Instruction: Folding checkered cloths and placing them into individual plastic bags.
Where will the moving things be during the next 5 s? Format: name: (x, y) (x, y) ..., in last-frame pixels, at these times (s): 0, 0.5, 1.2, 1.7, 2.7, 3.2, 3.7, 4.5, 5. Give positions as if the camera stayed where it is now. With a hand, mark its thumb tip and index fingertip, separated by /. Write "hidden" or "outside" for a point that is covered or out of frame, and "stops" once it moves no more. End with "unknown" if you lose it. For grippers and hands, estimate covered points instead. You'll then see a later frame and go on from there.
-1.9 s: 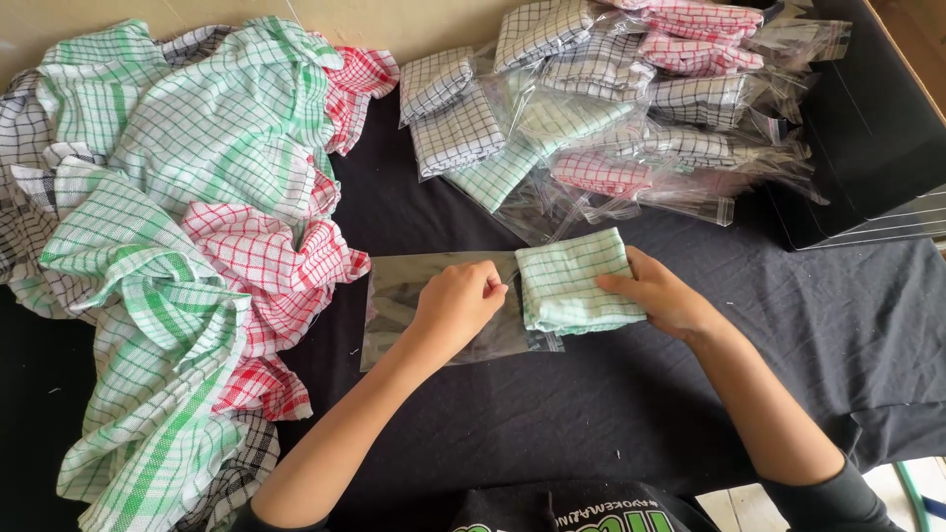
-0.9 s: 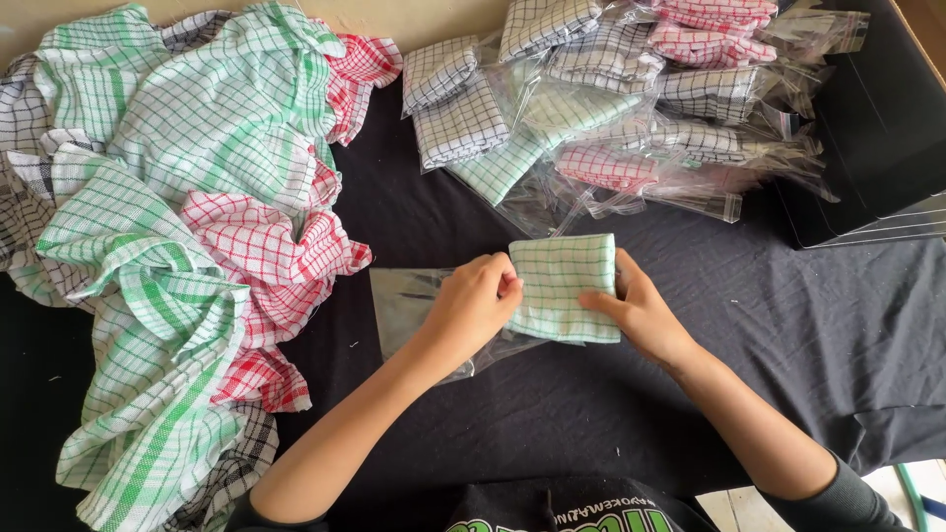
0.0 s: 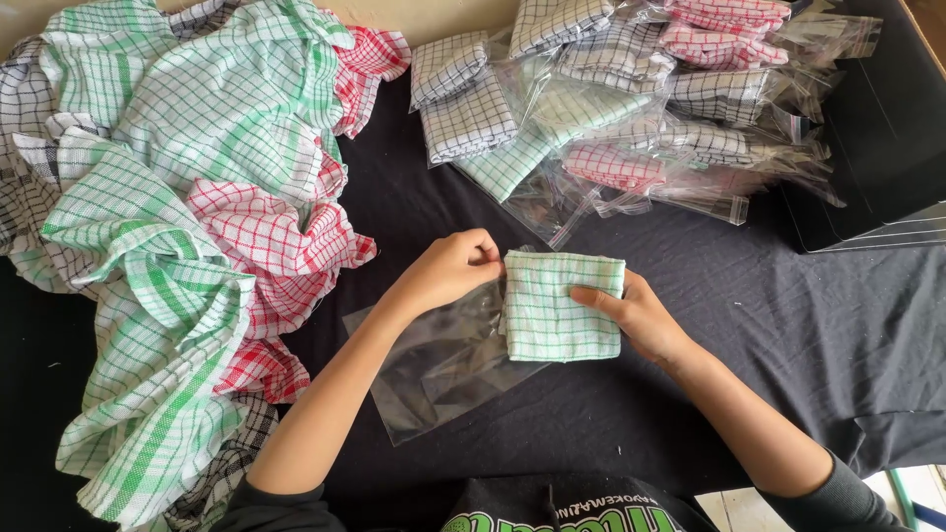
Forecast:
folded green checkered cloth: (563, 306) (565, 308) (558, 328) (559, 332) (639, 250) (611, 261) (598, 264) (574, 240) (574, 245)
clear plastic bag: (448, 352) (445, 348) (445, 368) (439, 365) (529, 239) (494, 246) (518, 250) (498, 234) (500, 222)
left hand: (502, 275)/(497, 269) (495, 260)/(496, 257) (514, 302)/(524, 257) (523, 293)/(536, 250) (377, 174)/(406, 156) (557, 302)/(536, 246) (590, 310)/(554, 246) (577, 304)/(568, 239) (546, 266)/(528, 193)
right hand: (562, 288)/(568, 287) (567, 292)/(563, 281) (567, 310)/(547, 287) (566, 316)/(547, 293) (648, 234)/(648, 218) (618, 246)/(620, 236) (606, 247)/(611, 249) (587, 264)/(587, 251) (594, 262)/(592, 246)

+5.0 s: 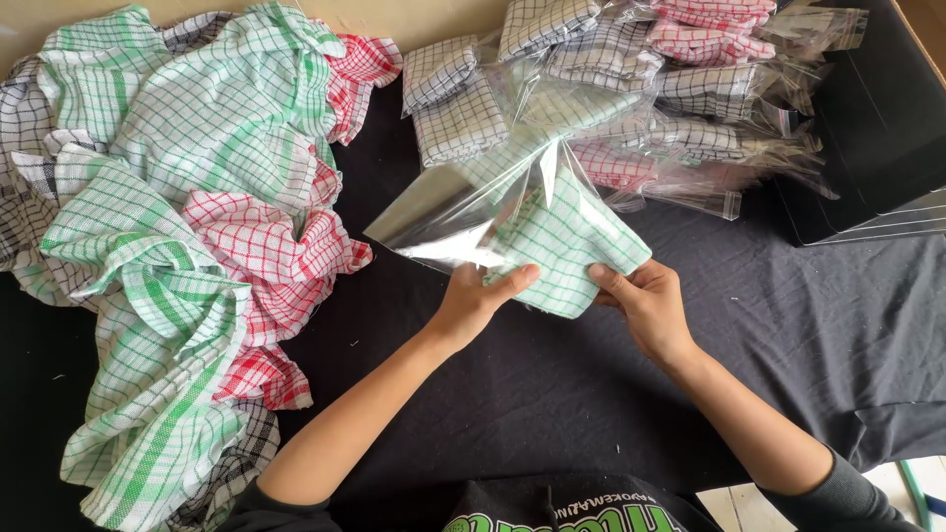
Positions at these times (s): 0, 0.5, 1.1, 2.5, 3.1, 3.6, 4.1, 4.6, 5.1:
folded green checkered cloth: (566, 245) (560, 243) (565, 233) (577, 230) (545, 274) (497, 203) (569, 248) (528, 325) (529, 327)
clear plastic bag: (492, 225) (518, 236) (525, 221) (586, 248) (576, 287) (527, 195) (593, 230) (527, 298) (526, 299)
left hand: (537, 267)/(518, 195) (580, 322)/(567, 251) (535, 258)/(526, 229) (538, 285)/(544, 278) (534, 289)/(537, 257) (485, 205)/(468, 173) (484, 218)/(511, 213) (492, 257)/(466, 223) (549, 302)/(526, 249)
right hand: (587, 262)/(585, 246) (593, 266)/(589, 253) (593, 265)/(592, 245) (610, 252)/(603, 238) (566, 291)/(559, 273) (648, 247)/(657, 218) (663, 225)/(618, 226) (573, 278)/(593, 239) (550, 306)/(548, 258)

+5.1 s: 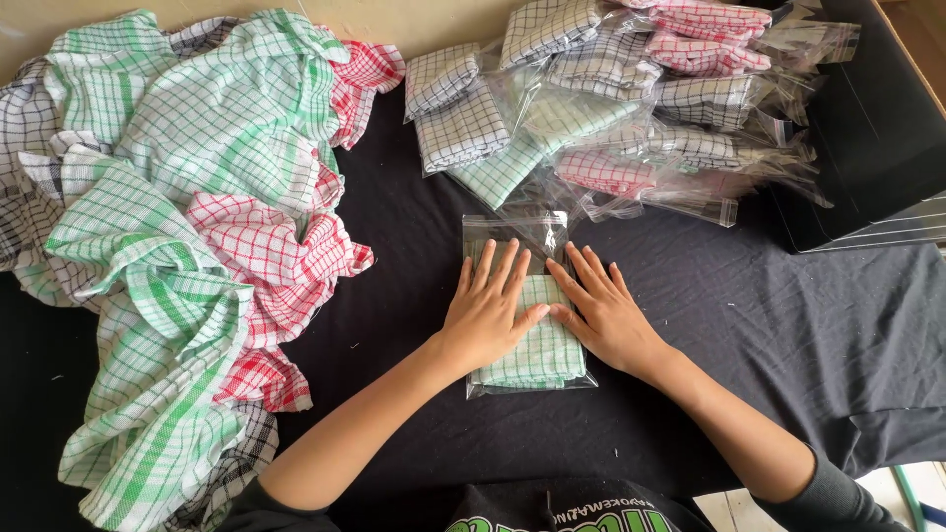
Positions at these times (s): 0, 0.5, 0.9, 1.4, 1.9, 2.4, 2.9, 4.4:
folded green checkered cloth: (529, 331) (529, 331) (526, 330) (530, 323) (519, 60) (516, 23) stops
clear plastic bag: (526, 304) (526, 304) (526, 305) (534, 286) (542, 53) (536, 14) stops
red checkered cloth: (278, 263) (278, 263) (278, 263) (278, 263) (278, 263) (278, 263) (279, 263) (548, 370)
left hand: (548, 306)/(526, 253) (544, 277)/(514, 206) (496, 268)/(475, 266) (456, 258)/(469, 251) (501, 335)/(483, 273) (495, 326)/(477, 269) (391, 260)/(386, 268) (480, 476)/(504, 447)
right hand: (549, 310)/(547, 262) (558, 295)/(578, 232) (563, 286)/(567, 272) (585, 271)/(578, 269) (586, 51)/(581, 42) (529, 282)/(512, 255) (519, 318)/(500, 296) (621, 310)/(621, 318)

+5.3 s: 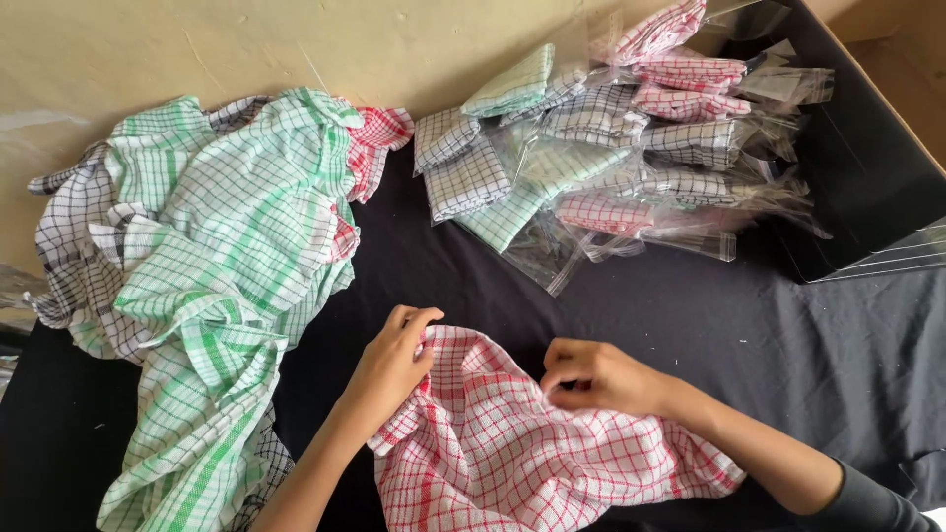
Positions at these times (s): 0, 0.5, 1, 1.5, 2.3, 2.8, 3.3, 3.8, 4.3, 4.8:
red checkered cloth: (532, 443) (550, 407) (544, 395) (551, 381) (549, 381) (538, 404) (539, 396) (527, 396) (531, 393) (528, 362)
left hand: (427, 358)/(441, 319) (409, 321)/(420, 316) (369, 285)/(385, 289) (403, 300)/(393, 276) (454, 340)/(471, 317) (502, 455)/(493, 355) (460, 347)/(431, 297) (505, 429)/(516, 361) (495, 410)/(512, 358) (428, 356)/(450, 348)
right hand: (549, 405)/(538, 398) (648, 284)/(643, 301) (676, 329)/(705, 338) (680, 261)/(705, 261) (604, 305)/(599, 288) (586, 406)/(563, 341) (620, 317)/(611, 275) (607, 510)/(598, 506) (619, 457)/(609, 464) (634, 380)/(623, 375)

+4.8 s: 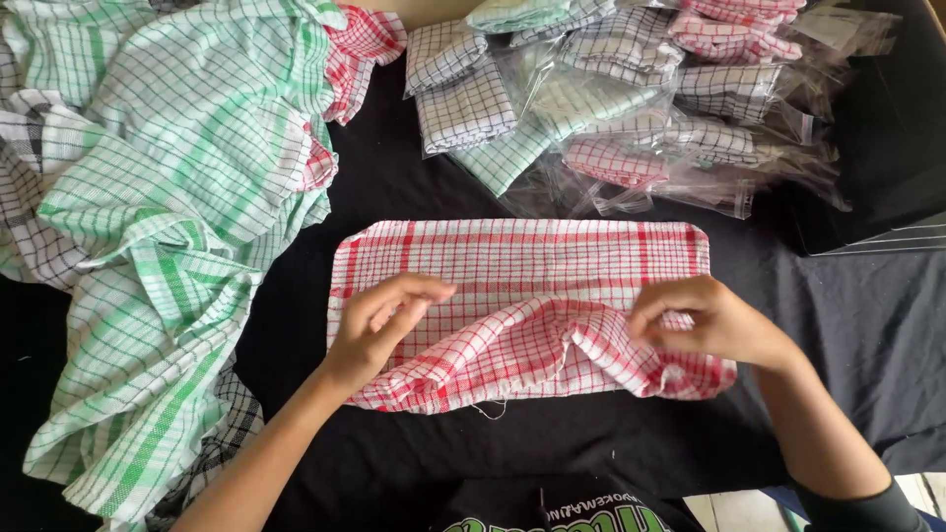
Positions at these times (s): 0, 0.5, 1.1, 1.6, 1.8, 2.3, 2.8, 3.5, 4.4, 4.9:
left hand: (424, 305)/(448, 297) (478, 423)/(484, 355) (369, 282)/(373, 278) (404, 316)/(403, 283) (361, 260)/(361, 261) (356, 238)/(354, 247) (340, 283)/(373, 216) (344, 294)/(366, 219) (544, 299)/(541, 249) (561, 306)/(550, 238)
right hand: (640, 344)/(630, 337) (644, 404)/(641, 372) (681, 263)/(708, 276) (686, 247)/(714, 251) (682, 262)/(688, 229) (701, 241)/(712, 218) (712, 230)/(718, 213) (704, 241)/(721, 215) (704, 238)/(723, 216) (702, 334)/(697, 354)

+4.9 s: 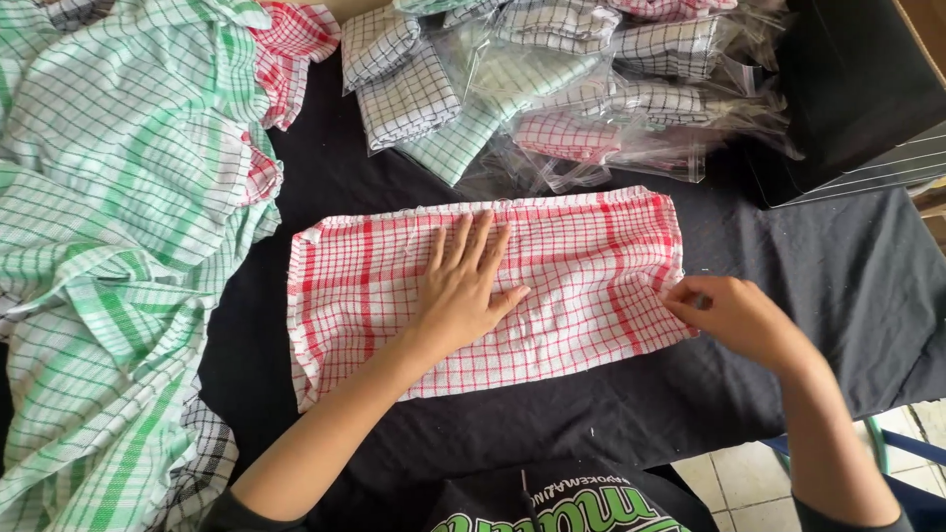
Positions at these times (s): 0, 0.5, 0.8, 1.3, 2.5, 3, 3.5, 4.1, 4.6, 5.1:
red checkered cloth: (492, 296) (491, 295) (494, 296) (486, 299) (508, 299) (507, 301) (501, 302) (501, 302) (500, 323) (499, 347)
left hand: (527, 291)/(508, 222) (528, 290)/(508, 222) (528, 291)/(509, 223) (535, 295)/(508, 225) (329, 372)/(294, 394) (295, 378)/(305, 357) (442, 322)/(439, 281) (364, 266)/(352, 213) (305, 296)/(325, 282) (330, 409)/(336, 390)
right hand: (670, 301)/(667, 321) (675, 315)/(682, 342) (709, 327)/(707, 307) (596, 268)/(592, 234) (542, 267)/(550, 211) (551, 264)/(556, 209) (551, 272)/(553, 221) (625, 223)/(617, 193) (688, 252)/(680, 237) (714, 344)/(684, 330)

